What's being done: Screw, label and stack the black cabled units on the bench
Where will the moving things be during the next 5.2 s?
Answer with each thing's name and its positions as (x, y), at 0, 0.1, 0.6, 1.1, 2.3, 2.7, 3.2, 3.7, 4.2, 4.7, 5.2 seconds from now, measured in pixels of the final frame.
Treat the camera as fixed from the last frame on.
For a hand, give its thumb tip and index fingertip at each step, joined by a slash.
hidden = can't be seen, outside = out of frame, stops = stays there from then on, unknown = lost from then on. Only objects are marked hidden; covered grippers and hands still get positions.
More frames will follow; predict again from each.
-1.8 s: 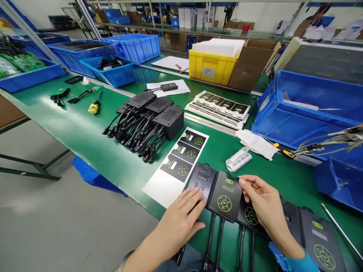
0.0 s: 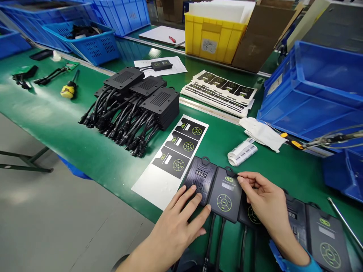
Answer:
black and green faceplate label: (171, 162) (171, 162) (171, 162) (171, 162) (285, 266) (208, 183) (198, 183) stops
white label backing sheet: (171, 162) (171, 162) (171, 162) (177, 163) (224, 93) (222, 100) stops
left hand: (205, 223)/(210, 207) (205, 223)/(211, 207) (200, 219)/(205, 203) (182, 153)/(170, 137) (218, 75)/(213, 76) (179, 201)/(182, 191) (179, 208)/(180, 198) (180, 209)/(180, 198) (181, 209)/(182, 197) (180, 206)/(182, 196) (180, 205)/(182, 195)
right hand: (238, 177)/(238, 177) (238, 177)/(238, 176) (245, 181)/(245, 168) (230, 208)/(224, 196) outside (229, 169)/(228, 167) (211, 166)/(214, 166) stops

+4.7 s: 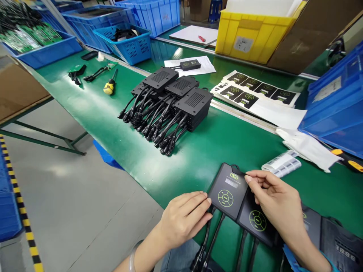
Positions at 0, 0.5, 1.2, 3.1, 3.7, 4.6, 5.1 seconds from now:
black and green faceplate label: (228, 191) (228, 190) (228, 191) (249, 206) stops
white cloth glove: hidden hidden hidden outside (341, 243) (224, 220) outside
left hand: (210, 214)/(213, 203) (209, 212)/(212, 202) (208, 212)/(212, 202) (212, 210)/(211, 197) (216, 208)/(214, 184) (205, 208)/(208, 176) (260, 116)/(252, 114)
right hand: (245, 176)/(246, 175) (244, 176)/(244, 175) (244, 176)/(243, 176) outside outside/(345, 246) (252, 252)/(224, 222) unknown

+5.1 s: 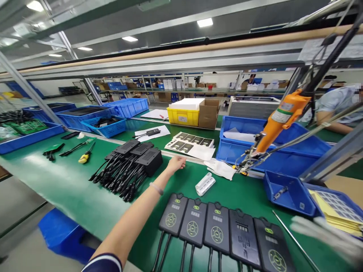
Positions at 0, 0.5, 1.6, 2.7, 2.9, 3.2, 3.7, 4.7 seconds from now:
black and green faceplate label: hidden hidden (233, 247) (229, 226) (235, 225) (231, 235) (252, 221) (245, 233)
white label backing sheet: (191, 150) (189, 152) (219, 242) (214, 219) (209, 235) (206, 198) (180, 148) (180, 148)
white cloth glove: (270, 249) outside stops
left hand: (187, 157)/(185, 157) (184, 142)/(182, 143) (220, 246)/(238, 222) (217, 197)/(218, 182) (225, 202)/(231, 204) (209, 172)/(201, 176) (196, 172)/(195, 161) outside/(235, 251)

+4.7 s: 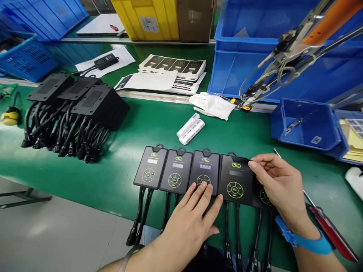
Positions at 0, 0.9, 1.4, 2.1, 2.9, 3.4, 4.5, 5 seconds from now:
white cloth glove: (356, 181) (356, 181) (356, 181) (356, 181) (356, 181) outside (152, 182) (182, 222)
left hand: (219, 230)/(222, 197) (221, 226)/(222, 197) (219, 224)/(222, 197) (218, 220)/(223, 197) (215, 217)/(223, 197) (153, 186)/(146, 159) (128, 176)/(134, 163) (118, 174)/(116, 155)
right hand: (249, 162)/(251, 162) (247, 161)/(250, 160) (244, 162)/(246, 161) (244, 161)/(245, 161) (261, 160)/(265, 152) outside (162, 220)/(164, 174) (218, 217)/(196, 199)

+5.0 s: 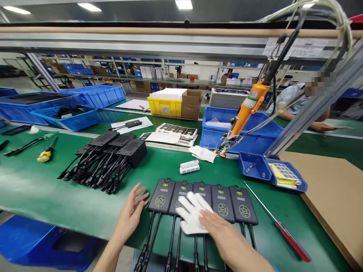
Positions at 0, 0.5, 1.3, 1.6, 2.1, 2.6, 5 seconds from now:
black cabled unit: (162, 196) (162, 196) (162, 196) (162, 196) (162, 196) (201, 203) hidden
black cabled unit: (181, 197) (181, 197) (181, 197) (181, 197) (205, 205) (207, 203) hidden
black cabled unit: (202, 196) (202, 196) (202, 196) (211, 203) (211, 202) (212, 202) hidden
black cabled unit: (243, 205) (243, 205) (229, 208) (221, 199) (221, 200) (221, 198) hidden
white cloth glove: (194, 213) (347, 209) (331, 220) stops
left hand: (143, 197)/(140, 184) (214, 211)/(216, 184) (221, 235)/(225, 178) (211, 235)/(212, 174) (184, 236)/(197, 178) (210, 235)/(198, 177) unknown
right hand: (215, 233)/(198, 220) (311, 218)/(306, 203) (228, 215)/(228, 195) (215, 212)/(219, 191) (210, 212)/(219, 189) (205, 218)/(218, 189) unknown

